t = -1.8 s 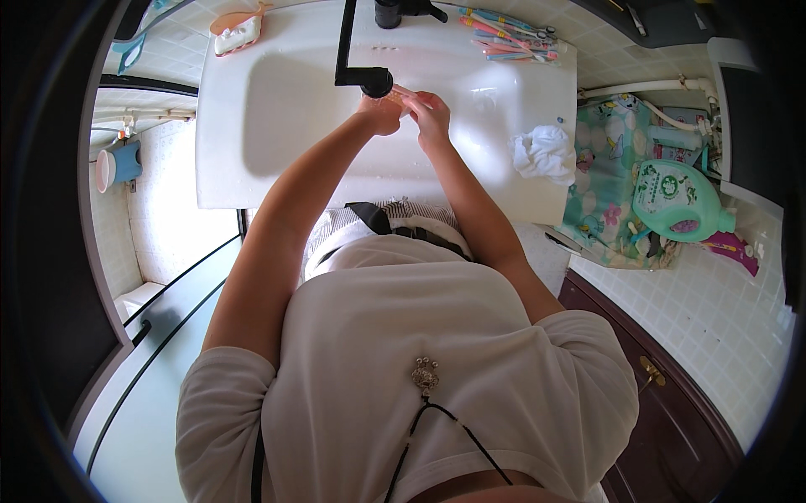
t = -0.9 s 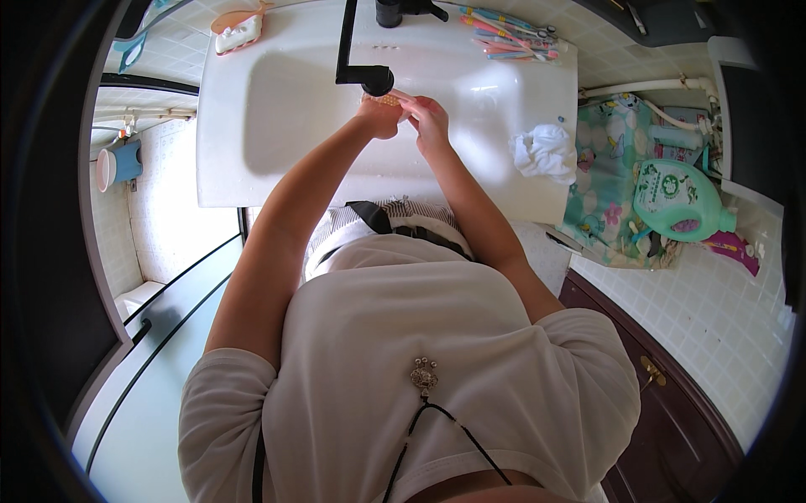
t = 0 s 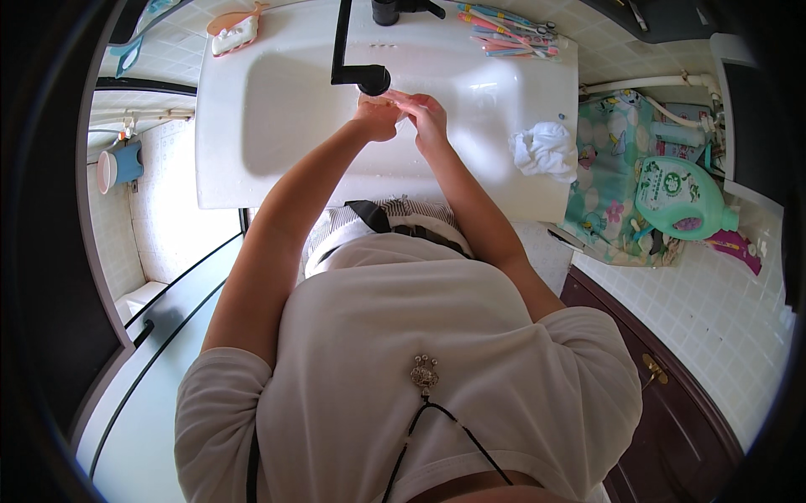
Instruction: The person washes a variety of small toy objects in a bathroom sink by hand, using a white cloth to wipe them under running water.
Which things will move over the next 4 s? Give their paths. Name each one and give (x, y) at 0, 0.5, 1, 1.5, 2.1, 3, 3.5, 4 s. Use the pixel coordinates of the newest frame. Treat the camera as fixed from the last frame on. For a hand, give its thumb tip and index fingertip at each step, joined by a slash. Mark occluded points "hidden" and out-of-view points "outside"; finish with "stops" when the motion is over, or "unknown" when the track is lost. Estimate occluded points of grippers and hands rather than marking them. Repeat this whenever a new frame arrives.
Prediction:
left hand: (386, 130)/(403, 113) (387, 131)/(406, 114) (392, 134)/(406, 111) (391, 138)/(406, 116) (387, 131)/(397, 112) (389, 118)/(403, 105) (403, 123)/(401, 111) (360, 95)/(379, 100)
right hand: (404, 106)/(410, 98) (404, 106)/(410, 99) (405, 109)/(412, 99) (405, 110)/(411, 101) (402, 107)/(407, 100) (408, 97)/(413, 93) (414, 94)/(419, 92) (413, 90)/(416, 88)

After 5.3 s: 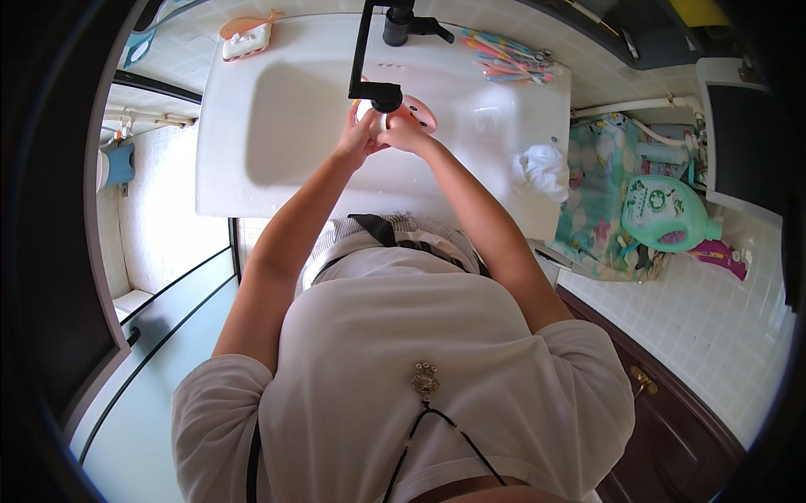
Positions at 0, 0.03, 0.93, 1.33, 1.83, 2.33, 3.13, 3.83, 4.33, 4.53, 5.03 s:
left hand: (381, 108)/(365, 102) (381, 108)/(365, 102) (375, 115)/(364, 111) (371, 107)/(365, 102) (371, 102)/(365, 98) (380, 100)/(367, 96) (378, 105)/(373, 107) (361, 101)/(392, 107) (363, 103)/(392, 114) (366, 107)/(385, 115) (367, 100)/(379, 109)
right hand: (377, 149)/(371, 129) (378, 146)/(372, 124) (376, 148)/(375, 125) (374, 144)/(365, 112) (367, 141)/(365, 109) (372, 138)/(371, 120) (377, 143)/(376, 122) (422, 128)/(432, 120) (380, 141)/(381, 122) (372, 152)/(375, 130) (368, 149)/(373, 122)

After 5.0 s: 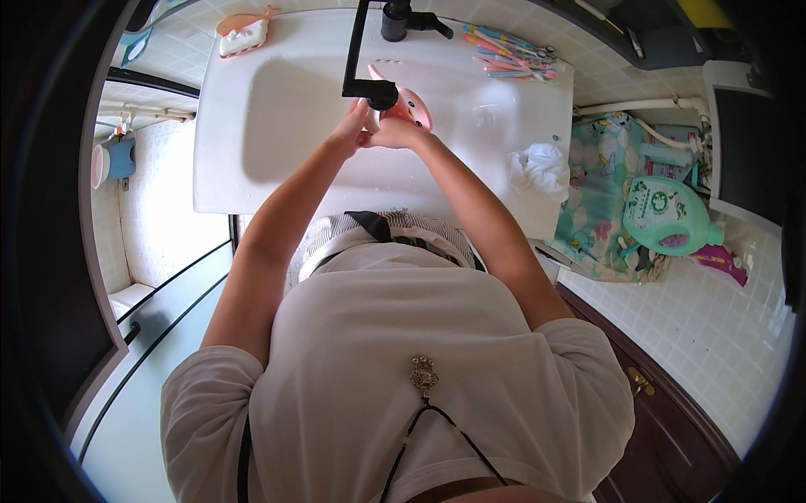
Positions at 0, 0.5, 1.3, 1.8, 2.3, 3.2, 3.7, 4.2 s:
pink and white penguin-shaped holder: (392, 112) (394, 110) (397, 107) (387, 125) (377, 124) (390, 120) (391, 115) (388, 111)
left hand: (368, 94)/(380, 103) (368, 96)/(373, 100) (367, 102)/(378, 111) (356, 109)/(370, 111) (355, 101)/(363, 105) (371, 113)/(378, 109) (382, 133)/(389, 111) (382, 149)/(395, 127)
right hand: (367, 144)/(374, 116) (378, 140)/(373, 108) (373, 123)/(375, 98) (403, 89)/(400, 106) (373, 113)/(398, 88) (410, 92)/(417, 90) (403, 105)/(392, 109) (396, 113)/(390, 116)

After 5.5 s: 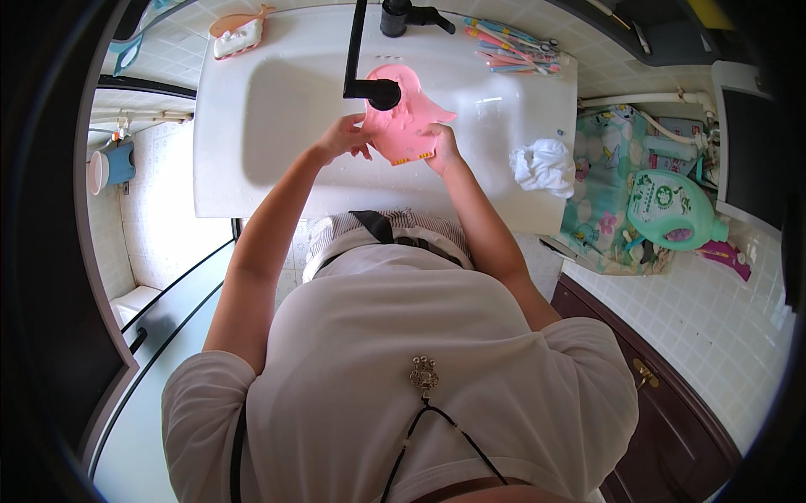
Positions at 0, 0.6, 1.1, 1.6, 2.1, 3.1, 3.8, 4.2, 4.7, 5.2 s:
pink and white penguin-shaped holder: (401, 122) (373, 114) (378, 117) (367, 115) (371, 127) (373, 121) (365, 121) (373, 127) stops
left hand: (375, 129)/(376, 132) (352, 119)/(357, 114) (357, 116)/(357, 119) (361, 101)/(367, 101) (375, 127)/(379, 118) (371, 112)/(375, 107) (363, 103)/(368, 106) (353, 103)/(361, 112) (336, 109)/(341, 113) (365, 103)/(370, 108)
right hand: (421, 129)/(413, 120) (396, 108)/(398, 112) (405, 108)/(399, 110) (384, 138)/(376, 122) (391, 86)/(392, 86) (388, 127)/(380, 124) (372, 131)/(367, 123) (391, 108)/(397, 97) (412, 106)/(399, 107) (408, 105)/(401, 107)

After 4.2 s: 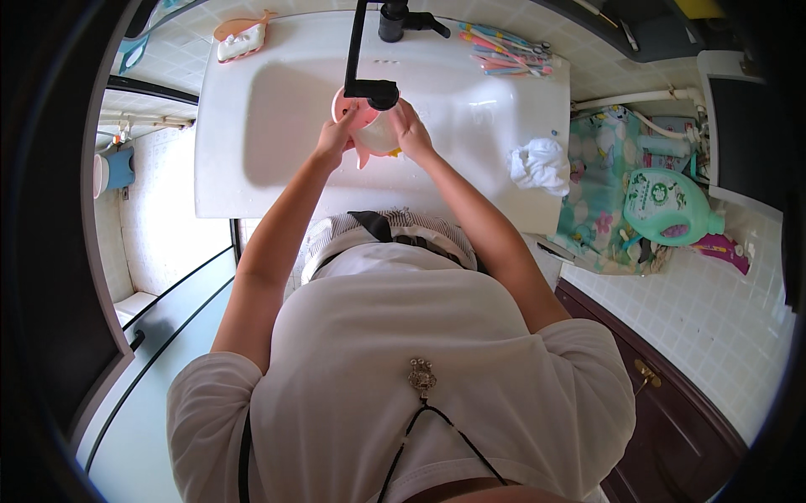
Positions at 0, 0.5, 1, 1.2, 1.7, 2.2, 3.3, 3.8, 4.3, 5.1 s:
pink and white penguin-shaped holder: (373, 130) (374, 127) (378, 129) (368, 126) (360, 126) (367, 122) (378, 118) (370, 113) (380, 113) (385, 116)
left hand: (353, 105)/(361, 115) (337, 111)/(341, 117) (366, 105)/(370, 111) (344, 96)/(353, 106) (331, 103)/(339, 113) (345, 102)/(332, 109) (387, 138)/(353, 89) (384, 127)/(355, 101) (390, 144)/(351, 99) (392, 140)/(363, 96)
right hand: (390, 111)/(396, 101) (411, 109)/(398, 110) (407, 107)/(400, 110) (385, 113)/(391, 105) (387, 107)/(379, 112) (397, 97)/(384, 105) (404, 118)/(400, 115) (404, 111)/(399, 112) (419, 112)/(408, 121) (421, 115)/(412, 119)

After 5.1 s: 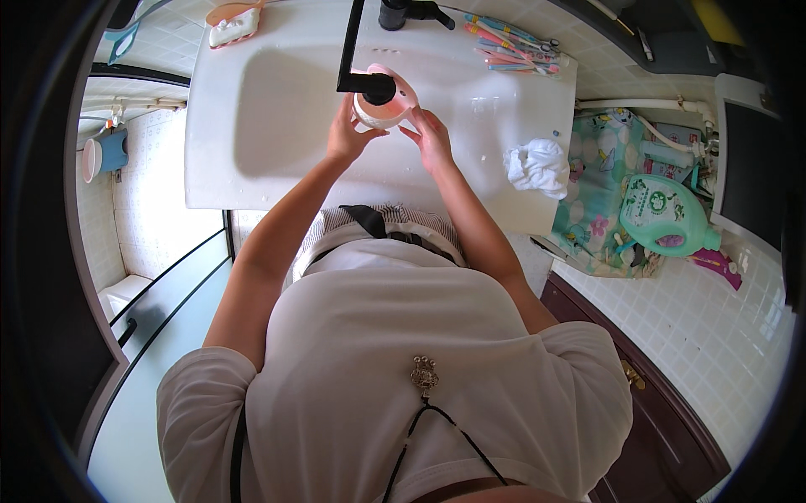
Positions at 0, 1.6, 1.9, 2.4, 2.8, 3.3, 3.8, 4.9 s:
pink and white penguin-shaped holder: (382, 107) (370, 118) (371, 120) (363, 111) (365, 121) (369, 114) (365, 112) (381, 109)
left hand: (388, 133)/(359, 85) (349, 134)/(364, 96) (352, 136)/(365, 99) (347, 138)/(344, 89) (360, 151)/(345, 100) (364, 100)/(369, 109) (342, 89)/(377, 90) (360, 91)/(383, 94)
right hand: (419, 108)/(409, 110) (380, 147)/(376, 124) (381, 137)/(374, 123) (404, 103)/(415, 73) (384, 97)/(393, 98) (390, 93)/(381, 87) (370, 124)/(367, 103) (400, 101)/(410, 95)

